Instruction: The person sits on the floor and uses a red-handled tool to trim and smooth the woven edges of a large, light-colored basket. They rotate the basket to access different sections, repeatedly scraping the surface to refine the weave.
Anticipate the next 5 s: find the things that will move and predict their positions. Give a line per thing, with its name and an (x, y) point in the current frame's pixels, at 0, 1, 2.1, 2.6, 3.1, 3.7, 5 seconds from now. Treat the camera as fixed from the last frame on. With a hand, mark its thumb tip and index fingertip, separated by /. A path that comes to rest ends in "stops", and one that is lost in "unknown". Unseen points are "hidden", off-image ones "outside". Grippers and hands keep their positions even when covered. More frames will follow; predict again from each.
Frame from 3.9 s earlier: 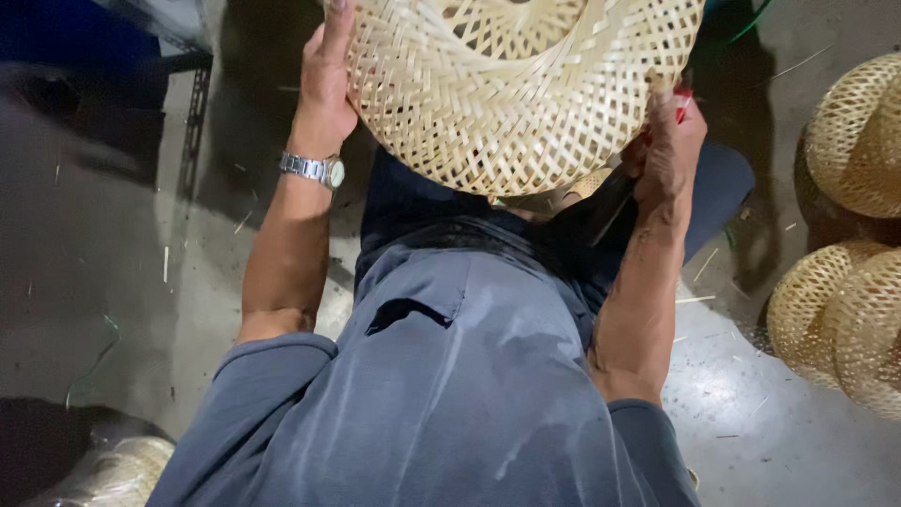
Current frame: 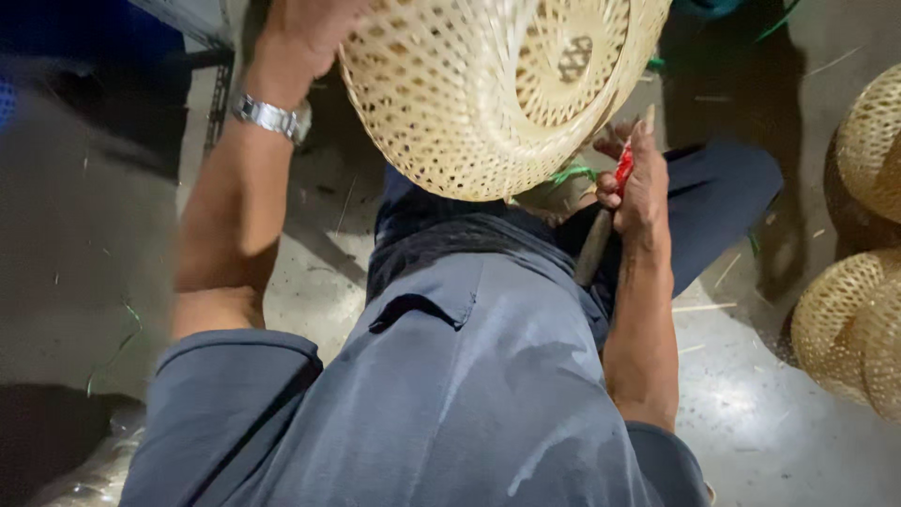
woven bamboo basket: (504, 70) (512, 28) (317, 132) (291, 67) (283, 68) stops
red-handled knife: (617, 183) (624, 186) (607, 198) (616, 217) (599, 203) (643, 211) (718, 165)
left hand: outside (341, 67)/outside (250, 187)/(264, 177) (215, 126)/(232, 142) (317, 149)/(324, 168) (263, 129)/(289, 137) (340, 258)/(311, 247)
right hand: (647, 123)/(616, 129) (656, 136)/(631, 129) (632, 137)/(613, 153) (630, 157)/(606, 166) (595, 166)/(584, 166) (644, 152)/(610, 147) (695, 163)/(699, 161)

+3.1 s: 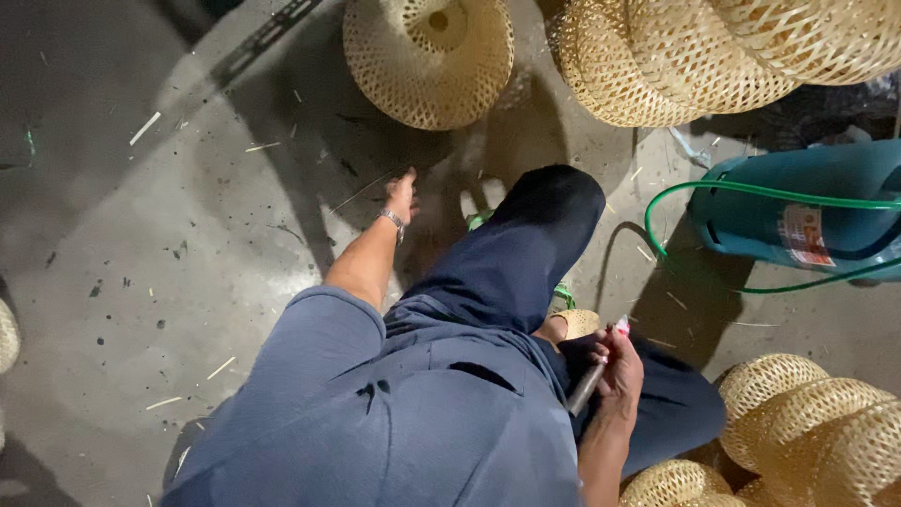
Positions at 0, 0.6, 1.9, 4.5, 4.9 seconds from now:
red-handled knife: (605, 352) (658, 400) (713, 393) outside outside
left hand: (420, 147)/(403, 159) (379, 89)/(386, 105) (386, 260)/(363, 231) unknown
right hand: (621, 324)/(611, 316) (682, 356)/(661, 334) (700, 381)/(700, 379) outside outside

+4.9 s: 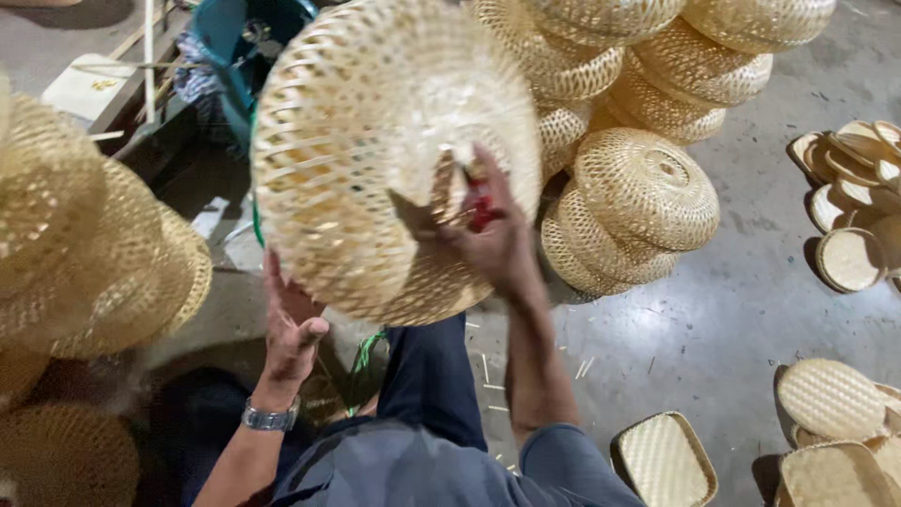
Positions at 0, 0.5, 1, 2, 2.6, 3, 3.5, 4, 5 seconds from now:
woven bamboo basket: (397, 158) (180, 301) (99, 391) (125, 373) (140, 369) (126, 379) (120, 384) (92, 400) (111, 372)
red-handled knife: (479, 208) (325, 287) (328, 304) (316, 308) (320, 278) (318, 296) (313, 303) (309, 314) (326, 298)
left hand: (323, 329)/(279, 252) (130, 414)/(138, 376) (12, 505)/(62, 433) (187, 360)/(83, 374) (205, 371)/(77, 389) (165, 378)/(20, 412) (161, 384)/(16, 421) (179, 393)/(153, 401) (175, 375)/(101, 388)
right hand: (431, 230)/(479, 149) (289, 316)/(292, 265) (324, 292)/(314, 293) (290, 328)/(291, 286) (294, 291)/(306, 285) (284, 319)/(292, 286) (279, 329)/(288, 292) (276, 348)/(280, 285) (294, 312)/(277, 281)

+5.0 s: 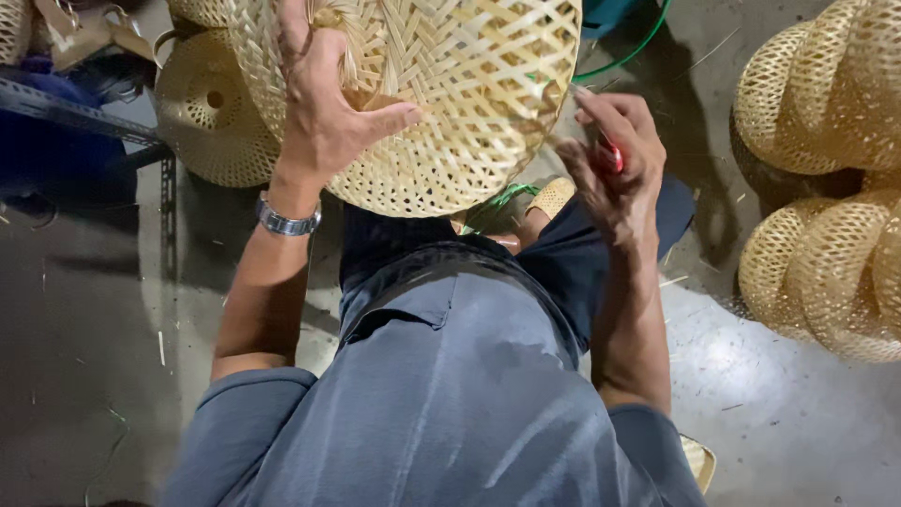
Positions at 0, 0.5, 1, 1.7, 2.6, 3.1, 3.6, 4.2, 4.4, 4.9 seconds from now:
woven bamboo basket: (405, 70) (407, 86) (409, 100) (414, 60) (429, 62) (410, 48) (397, 38) (399, 50) (399, 51) (416, 54)
red-handled knife: (610, 155) (565, 168) (576, 193) (555, 167) (553, 169) (561, 183) (548, 157) (528, 136) (530, 132) (583, 221)
right hand: (560, 142)/(583, 95) (537, 169)/(532, 120) (545, 179)/(564, 124) (532, 152)/(520, 145) (557, 148)/(534, 139) (593, 148)/(556, 134) (537, 152)/(540, 138) (501, 127)/(581, 62) (500, 125)/(567, 58) (619, 114)/(639, 70)

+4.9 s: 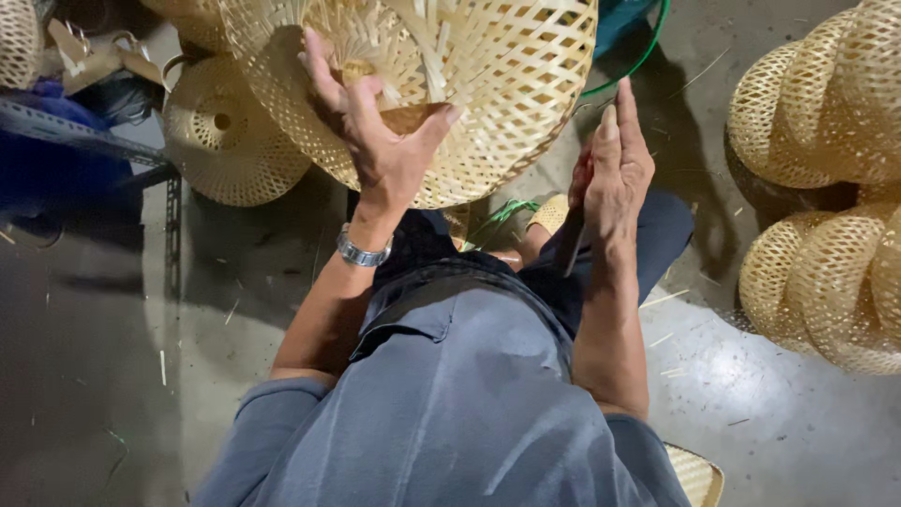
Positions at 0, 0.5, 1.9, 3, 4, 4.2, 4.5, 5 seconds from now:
woven bamboo basket: (408, 70) (426, 68) (384, 60) (368, 55) (377, 66) (371, 67) (382, 59) (402, 77)
red-handled knife: (574, 225) (599, 216) hidden (517, 123) (519, 216) (564, 193) (601, 170) (564, 108)
left hand: (457, 108)/(388, 91) (461, 128)/(391, 98) (459, 128)/(390, 95) (477, 111)/(414, 88) (476, 125)/(419, 98) (472, 119)/(409, 97) (468, 109)/(401, 89) (470, 129)/(413, 78)
right hand: (604, 122)/(623, 80) (605, 117)/(617, 56) (598, 100)/(615, 60) (503, 119)/(566, 47) (519, 95)/(532, 58) (611, 82)/(624, 47) (625, 104)/(655, 65) (548, 128)/(560, 35)

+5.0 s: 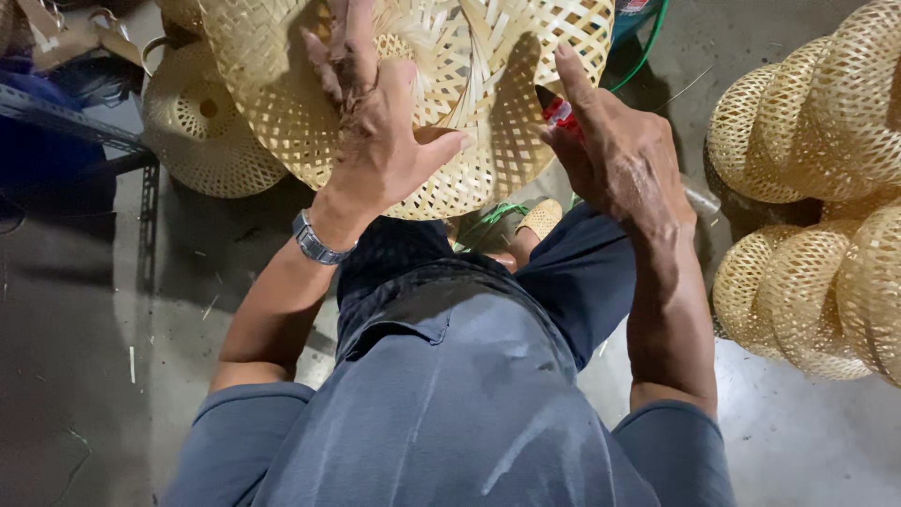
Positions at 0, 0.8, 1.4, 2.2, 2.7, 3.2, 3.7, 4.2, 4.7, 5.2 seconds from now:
woven bamboo basket: (405, 77) (415, 73) (419, 62) (460, 63) (465, 66) (481, 60) (473, 59) (478, 78) (481, 64) (446, 60)
red-handled knife: (566, 120) (566, 128) (579, 220) (568, 193) (591, 175) (592, 170) (613, 174) (602, 175) (650, 183) (602, 174)
left hand: (471, 134)/(417, 80) (463, 133)/(414, 83) (452, 122)/(401, 62) (480, 7)/(446, 12) (481, 16)/(442, 25) (497, 27)/outside (515, 51)/outside (494, 65)/outside (494, 97)/(416, 15) (497, 74)/(414, 33)
right hand: (549, 138)/(568, 48) (536, 140)/(520, 87) (612, 133)/(608, 101) (555, 175)/(544, 165) (557, 159)/(586, 128) (543, 155)/(584, 139) (585, 154)/(601, 141) (547, 173)/(594, 131) (616, 167)/(631, 149) (590, 153)/(586, 134)

